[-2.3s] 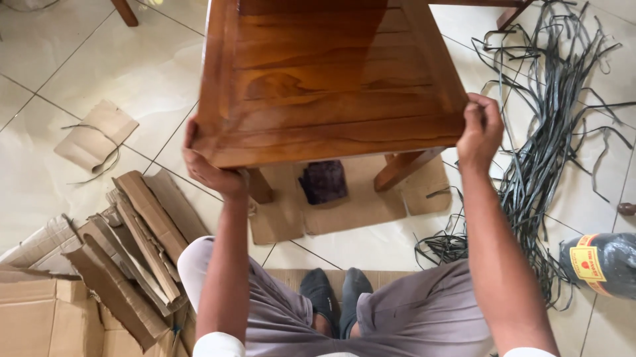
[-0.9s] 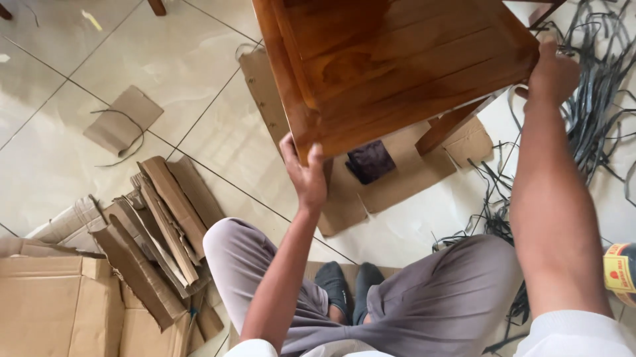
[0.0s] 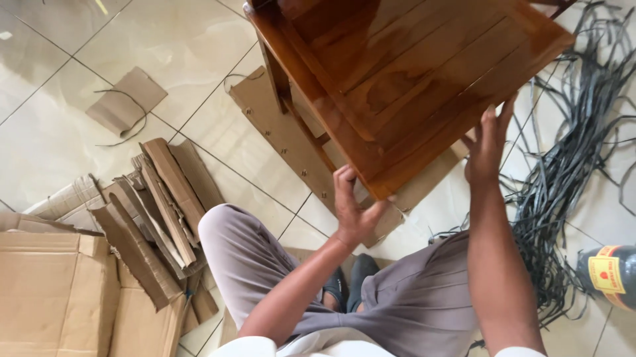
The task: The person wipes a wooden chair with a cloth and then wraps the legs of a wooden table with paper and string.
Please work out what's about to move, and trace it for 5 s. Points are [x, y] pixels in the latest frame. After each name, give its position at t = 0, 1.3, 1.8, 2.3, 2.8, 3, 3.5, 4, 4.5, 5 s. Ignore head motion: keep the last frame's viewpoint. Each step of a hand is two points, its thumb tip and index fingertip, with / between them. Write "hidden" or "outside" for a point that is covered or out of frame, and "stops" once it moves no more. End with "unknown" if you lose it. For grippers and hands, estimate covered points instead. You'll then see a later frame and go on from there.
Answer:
glossy wooden chair: [407, 69] [381, 86] stops
cardboard wrapping strip: [199, 174] [199, 174] [199, 174] [199, 183] [269, 189] [290, 188] [275, 194] [338, 199] [351, 193] [349, 193]
flat cardboard mat: [313, 154] [326, 162] stops
left hand: [391, 196]/[360, 167] [284, 239]/[276, 232] [236, 227]/[217, 231] [233, 227]/[217, 232] [310, 257]/[303, 243] [327, 271]/[322, 257] [293, 220]/[280, 208] [331, 223]/[323, 199] [347, 212]/[339, 186] [351, 208]/[340, 179]
right hand: [492, 111]/[506, 96] [323, 213]/[320, 214] [292, 228]/[293, 228] [306, 228]/[307, 231] [300, 227]/[306, 216] [309, 236]/[317, 222] [327, 235]/[327, 221] [340, 228]/[345, 213] [358, 216]/[372, 193] [357, 202]/[372, 188]

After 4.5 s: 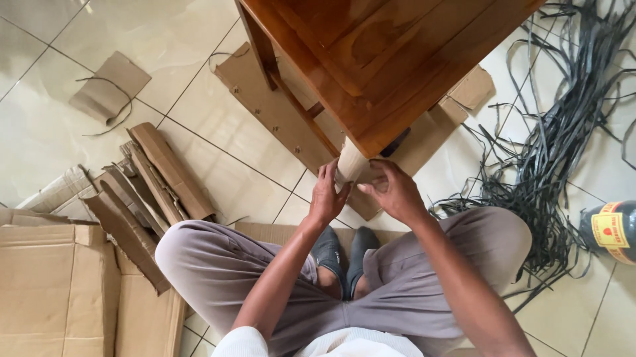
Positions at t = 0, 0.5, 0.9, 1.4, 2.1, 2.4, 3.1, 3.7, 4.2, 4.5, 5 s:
cardboard wrapping strip: [351, 164] [349, 163] [349, 163] [351, 164] [354, 164] [343, 171] [302, 171] [305, 148] [329, 168] [345, 182] [350, 164]
left hand: [349, 184]/[339, 158] [352, 180]/[339, 150] [349, 182]/[333, 150] [350, 182]/[335, 153] [352, 183]/[339, 157] [347, 186]/[339, 164] [321, 188]/[336, 165] [296, 163]/[291, 149] [324, 181]/[330, 169] [334, 191]/[342, 181] [338, 178]/[338, 173]
right hand: [361, 187]/[373, 162] [358, 173]/[372, 157] [353, 177]/[373, 159] [351, 179]/[372, 159] [353, 176]/[368, 164] [346, 186]/[379, 150] [352, 193]/[361, 179] [350, 205]/[349, 183] [344, 203]/[346, 182] [339, 203]/[346, 179] [346, 186]/[360, 176]

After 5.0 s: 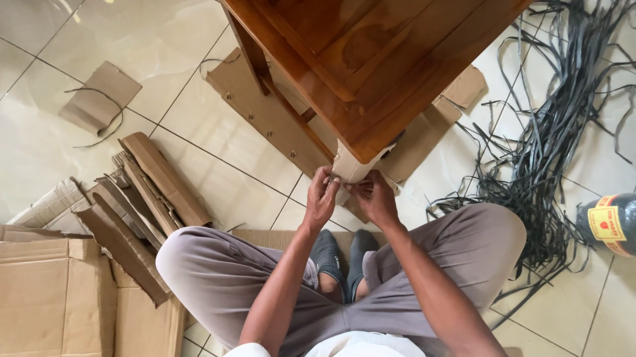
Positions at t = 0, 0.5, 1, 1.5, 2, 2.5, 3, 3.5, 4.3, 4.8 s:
cardboard wrapping strip: [350, 166] [351, 165] [350, 166] [353, 169] [356, 182] stops
black plastic string: hidden hidden hidden hidden hidden hidden hidden [470, 220] [389, 226] [393, 217]
left hand: [338, 180]/[338, 175] [344, 180]/[334, 157] [348, 185]/[334, 157] [342, 192]/[331, 172] [358, 210]/[353, 205] [392, 233]/[387, 227] [402, 247]/[399, 238] [394, 249]/[394, 240] [385, 216]/[387, 218] [368, 205]/[370, 210]
right hand: [346, 188]/[360, 177] [345, 184]/[366, 167] [349, 187]/[362, 170] [353, 194]/[371, 177] [363, 219]/[372, 213] [395, 245]/[401, 241] [436, 233]/[449, 230] [457, 224]/[467, 219] [395, 238]/[397, 231] [414, 228]/[416, 231]

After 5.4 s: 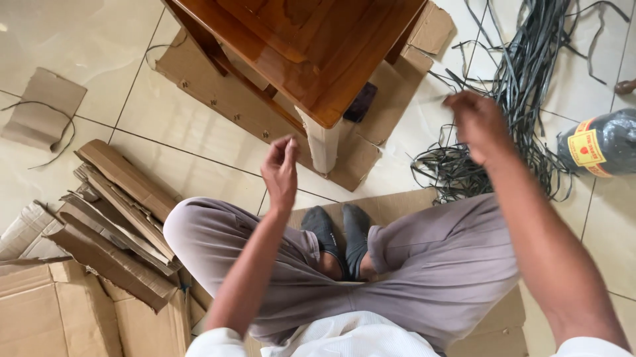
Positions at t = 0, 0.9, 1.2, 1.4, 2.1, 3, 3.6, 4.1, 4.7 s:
black plastic string: [437, 101] [378, 111] [362, 154] [359, 156] [341, 147] [330, 147] [326, 146] [326, 160] [323, 159]
left hand: [292, 143]/[295, 139] [331, 157]/[309, 142] [362, 168]/[357, 147] [353, 163]/[354, 164] [337, 154]/[341, 158] [323, 153]/[330, 168] [309, 150]/[319, 164] [303, 147]/[315, 157] [293, 140]/[303, 157]
right hand: [450, 105]/[443, 109] [384, 116]/[386, 121] [364, 159]/[369, 157] [365, 155]/[365, 155] [347, 146]/[343, 147] [350, 150]/[343, 152] [348, 151]/[343, 156] [340, 161]/[335, 171] [346, 162]/[346, 178]

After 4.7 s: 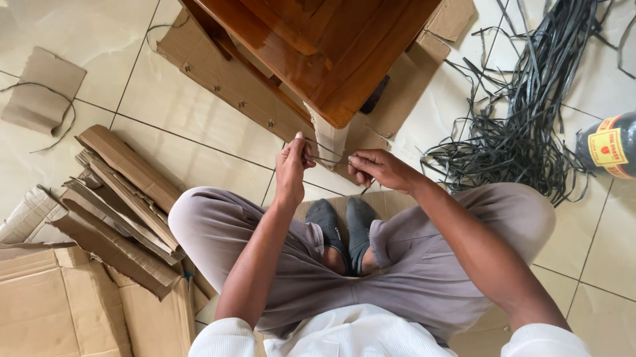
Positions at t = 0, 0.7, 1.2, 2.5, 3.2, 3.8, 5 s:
black plastic string: [328, 156] [329, 152] [327, 151] [325, 149] [331, 165] [332, 149] [432, 97]
left hand: [297, 135]/[307, 153] [293, 135]/[306, 135] [292, 134]/[303, 132] [294, 137]/[294, 126] [319, 151]/[320, 143] [312, 148]/[313, 140] [345, 130]/[314, 100]
right hand: [353, 159]/[352, 176] [353, 161]/[351, 176] [351, 165]/[348, 178] [349, 165]/[346, 176] [340, 183]/[338, 158] [360, 153]/[360, 158] [428, 102]/[427, 106]

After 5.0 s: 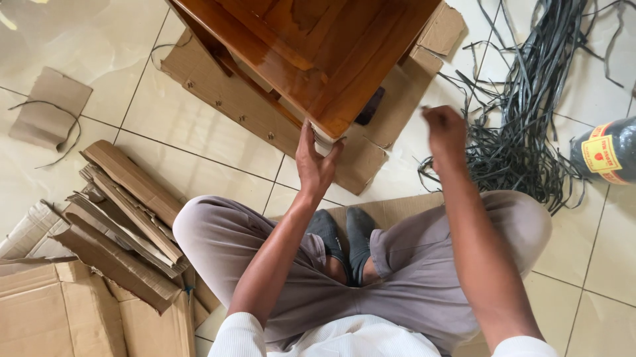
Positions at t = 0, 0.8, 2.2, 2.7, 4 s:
black plastic string: [424, 110] [339, 144] [294, 129] [313, 138] [322, 141]
left hand: [341, 141]/[311, 113] [339, 140]/[316, 112] [289, 135]/[289, 128] [316, 151]/[315, 152] [330, 156]/[323, 153]
right hand: [421, 115]/[420, 118] [333, 144]/[343, 122] [323, 146]/[324, 124] [318, 135]/[325, 118] [336, 143]/[334, 143]

